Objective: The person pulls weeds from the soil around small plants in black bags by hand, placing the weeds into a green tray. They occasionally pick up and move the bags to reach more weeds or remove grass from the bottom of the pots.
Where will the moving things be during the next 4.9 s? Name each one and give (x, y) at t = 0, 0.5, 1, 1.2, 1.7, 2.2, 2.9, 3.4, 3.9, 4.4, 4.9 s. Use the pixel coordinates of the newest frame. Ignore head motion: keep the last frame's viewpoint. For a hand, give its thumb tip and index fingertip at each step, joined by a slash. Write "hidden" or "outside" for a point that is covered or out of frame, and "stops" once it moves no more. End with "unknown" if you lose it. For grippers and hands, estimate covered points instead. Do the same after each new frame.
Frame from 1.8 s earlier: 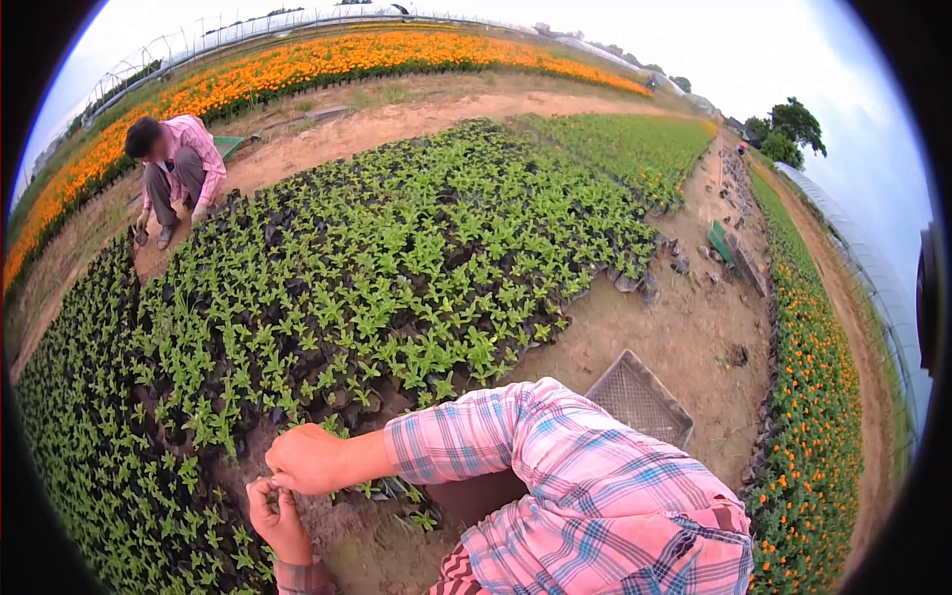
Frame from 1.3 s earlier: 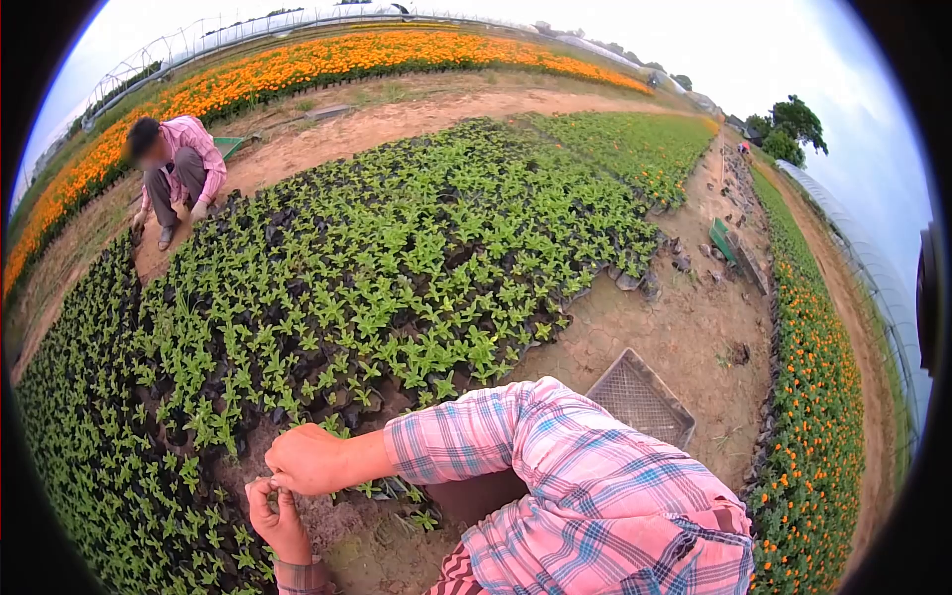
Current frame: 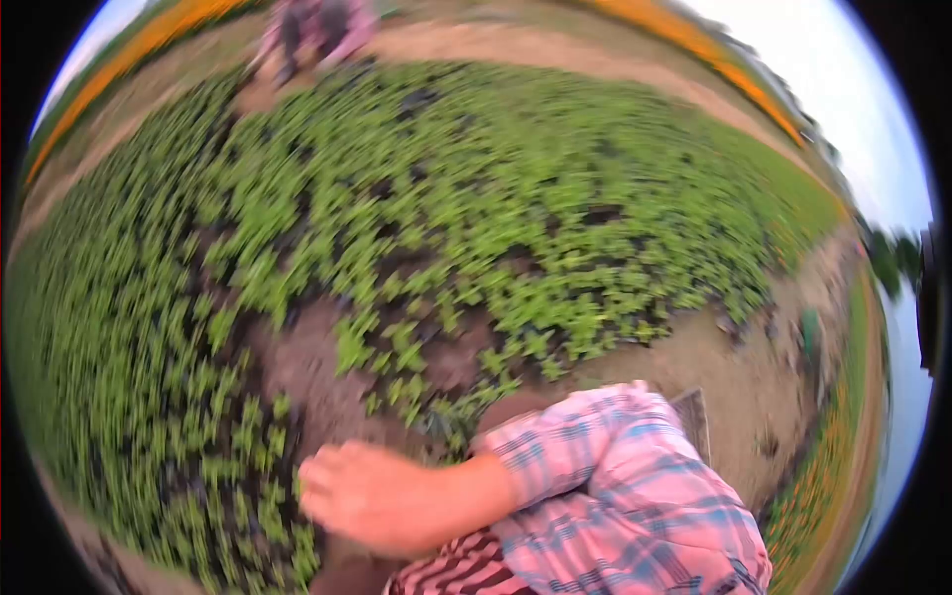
seedling in black bag: hidden (273, 305) (273, 305) (273, 305) (266, 310) (271, 314) (333, 338) (357, 352) (363, 355) (354, 369) (342, 411)
pale leafy weed: hidden hidden hidden (263, 279) (257, 280) (261, 277) (348, 290) (376, 295) (393, 303) (389, 331) (289, 282)
left hand: (268, 586)/(258, 588) (319, 421)/(311, 414) (362, 412)/(332, 403) (364, 416)/(333, 405) (361, 416)/(335, 405) (361, 416)/(334, 404) (332, 352)/(329, 342) (378, 349)/(373, 338) (382, 352)/(379, 342) (378, 363)/(373, 355) (352, 401)/(347, 398)
right hand: (343, 521)/(331, 501) (330, 519)/(306, 497) (299, 302)/(294, 298) (290, 304)/(290, 301) (278, 292)/(273, 289) (283, 290)/(283, 288) (349, 319)/(353, 320) (373, 329)/(384, 328) (379, 331)/(388, 329) (374, 346)/(381, 341) (280, 301)/(283, 302)

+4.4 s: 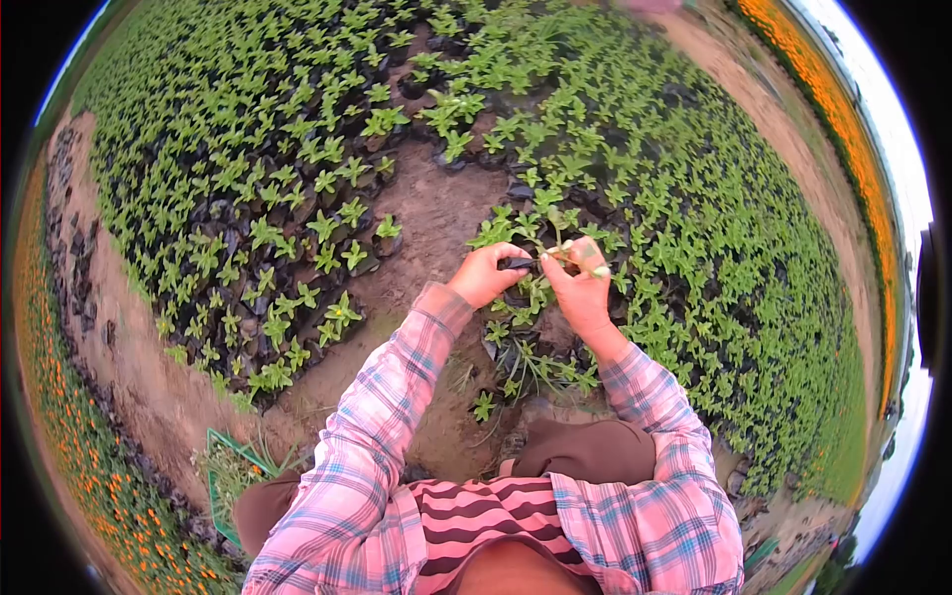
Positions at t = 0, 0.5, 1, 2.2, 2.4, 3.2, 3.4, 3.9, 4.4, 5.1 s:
seedling in black bag: (515, 260) (446, 282) (404, 283) (410, 198) stops
pale leafy weed: (573, 257) (528, 136) hidden hidden hidden hidden hidden hidden hidden hidden
seedling in black bag: hidden hidden hidden (437, 111) (436, 113) (419, 115) (415, 116) (414, 114) (424, 123) (424, 123)
left hand: (528, 273)/(528, 261) (461, 280)/(456, 274) (400, 272)/(413, 262) (444, 285)/(421, 259) stops
right hand: (547, 257)/(557, 258) (507, 144)/(508, 148) (420, 308)/(391, 256) (424, 133)/(424, 124) (430, 133)/(429, 128) (431, 138)/(426, 134) (430, 137)/(426, 134) (428, 134)/(424, 131) (425, 139)/(423, 133) (421, 75)/(427, 77)

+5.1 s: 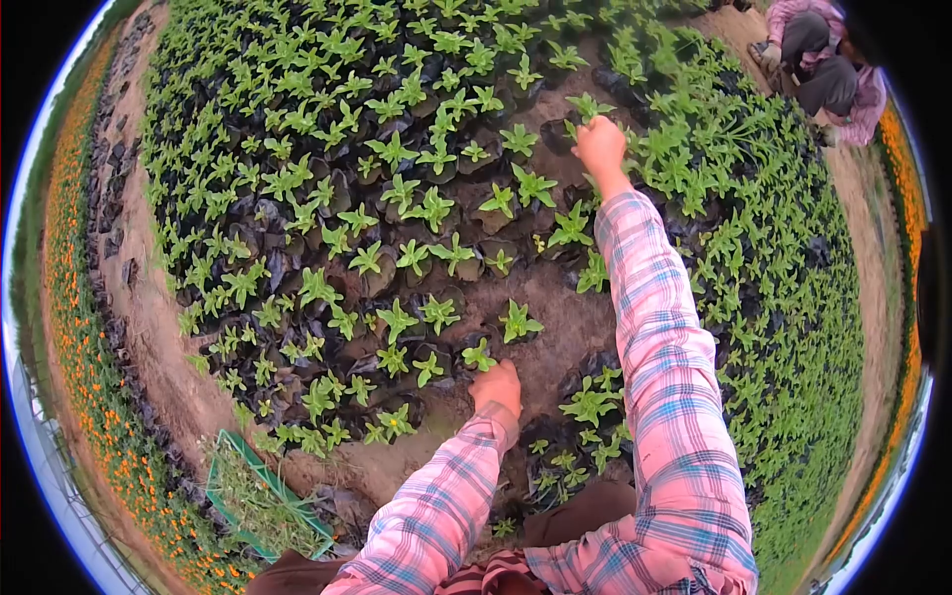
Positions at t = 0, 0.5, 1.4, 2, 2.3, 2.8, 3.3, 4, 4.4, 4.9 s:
seedling in black bag: (568, 128) (561, 109) (563, 102) (563, 102) (563, 102) hidden hidden hidden hidden hidden
seedling in black bag: (613, 77) (613, 77) (620, 76) (600, 93) (600, 93) (600, 93) hidden hidden hidden hidden
seedling in black bag: (624, 216) (624, 216) (624, 216) (624, 216) (618, 212) (609, 213) (619, 377) (533, 459) (494, 438) (492, 446)
pale leafy weed: hidden hidden (610, 198) (610, 198) (612, 192) (605, 191) (642, 348) (548, 467) (618, 504) (692, 387)
left hand: (512, 400)/(502, 371) (513, 399)/(501, 371) (516, 405)/(500, 371) (514, 401)/(500, 370) (515, 404)/(497, 367) (512, 402)/(498, 365) (507, 400)/(494, 355) (537, 407)/(544, 420) (501, 435)/(496, 411) (478, 428)/(490, 420)
right hand: (580, 126)/(587, 132) (556, 120)/(560, 121) (623, 96)/(629, 93) (620, 160)/(614, 160) (624, 219)/(621, 212) (603, 212)/(610, 222) (623, 366)/(622, 373) (538, 491)/(544, 479) (609, 538)/(623, 524) (670, 407)/(670, 404)

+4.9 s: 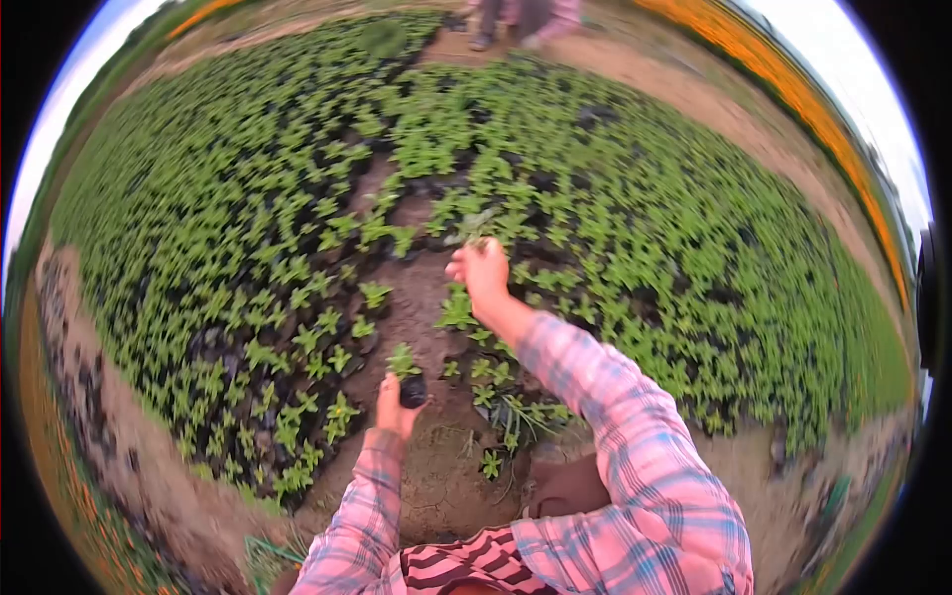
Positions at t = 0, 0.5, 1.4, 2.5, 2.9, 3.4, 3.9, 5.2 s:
seedling in black bag: (386, 241) (386, 241) (386, 241) (386, 241) (386, 241) (386, 241) (379, 216) (368, 228)
seedling in black bag: (411, 385) (398, 351) (369, 179) (351, 197) stops
seedling in black bag: hidden hidden hidden (379, 187) (371, 167) stops
left hand: (389, 374)/(399, 369) (361, 341)/(402, 329) (430, 359)/(399, 341) stops
right hand: (464, 246)/(467, 246) (413, 363)/(407, 343) (376, 189)/(381, 185) (385, 189)/(390, 186) (379, 158)/(382, 155) (386, 218)/(390, 220) (368, 227)/(373, 224) (401, 191)/(395, 188)

